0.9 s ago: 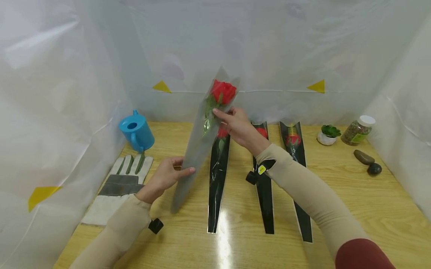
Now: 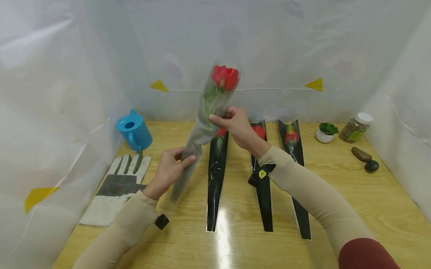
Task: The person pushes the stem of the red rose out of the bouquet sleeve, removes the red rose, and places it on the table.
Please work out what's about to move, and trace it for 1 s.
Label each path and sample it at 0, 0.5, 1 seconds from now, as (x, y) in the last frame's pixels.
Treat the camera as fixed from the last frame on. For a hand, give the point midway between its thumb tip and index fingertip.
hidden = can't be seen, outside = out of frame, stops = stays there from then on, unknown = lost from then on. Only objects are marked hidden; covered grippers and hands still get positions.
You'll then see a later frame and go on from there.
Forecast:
red rose with green stem: (212, 107) (207, 102) (211, 98)
left hand: (197, 156) (198, 151) (200, 148)
right hand: (213, 115) (204, 125) (207, 122)

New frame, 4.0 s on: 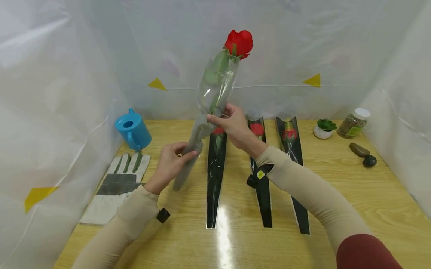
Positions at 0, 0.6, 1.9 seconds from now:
translucent grey bouquet sleeve: (205, 121) (213, 119) (225, 116)
red rose with green stem: (221, 88) (240, 88) (264, 84)
right hand: (211, 111) (216, 119) (233, 109)

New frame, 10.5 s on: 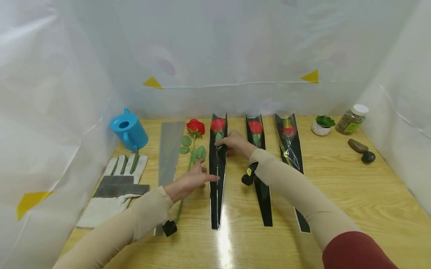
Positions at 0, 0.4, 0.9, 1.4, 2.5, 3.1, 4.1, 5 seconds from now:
black bouquet sleeve: (218, 167) (217, 146) (228, 110) (246, 102) (242, 108) (236, 111) (242, 104) (242, 107)
red rose with green stem: (218, 146) (224, 120) (244, 93) (265, 92) (262, 95) (261, 93) (272, 80) (273, 76)
left hand: (213, 167) (212, 157) (206, 143) (210, 139) (209, 144) (209, 145) (202, 153) (204, 155)
right hand: (220, 143) (223, 121) (243, 91) (271, 80) (250, 98) (243, 102) (253, 90) (254, 90)

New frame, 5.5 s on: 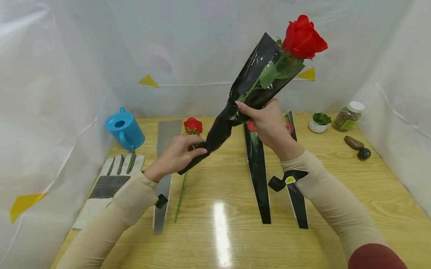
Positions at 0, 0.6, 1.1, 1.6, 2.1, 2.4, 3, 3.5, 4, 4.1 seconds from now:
black bouquet sleeve: (238, 105) (237, 109) (240, 108) (242, 106) (240, 108) (235, 112) (229, 119) (234, 114) (225, 120) (222, 120)
red rose with green stem: (265, 78) (263, 81) (267, 80) (282, 65) (280, 63) (274, 64) (270, 66) (285, 67) (279, 82) (280, 86)
left hand: (210, 150) (210, 148) (212, 151) (201, 156) (210, 150) (213, 150) (213, 147) (211, 140) (214, 133) (210, 132)
right hand: (242, 98) (239, 105) (241, 104) (254, 89) (250, 93) (244, 97) (237, 105) (242, 101) (240, 103) (258, 88)

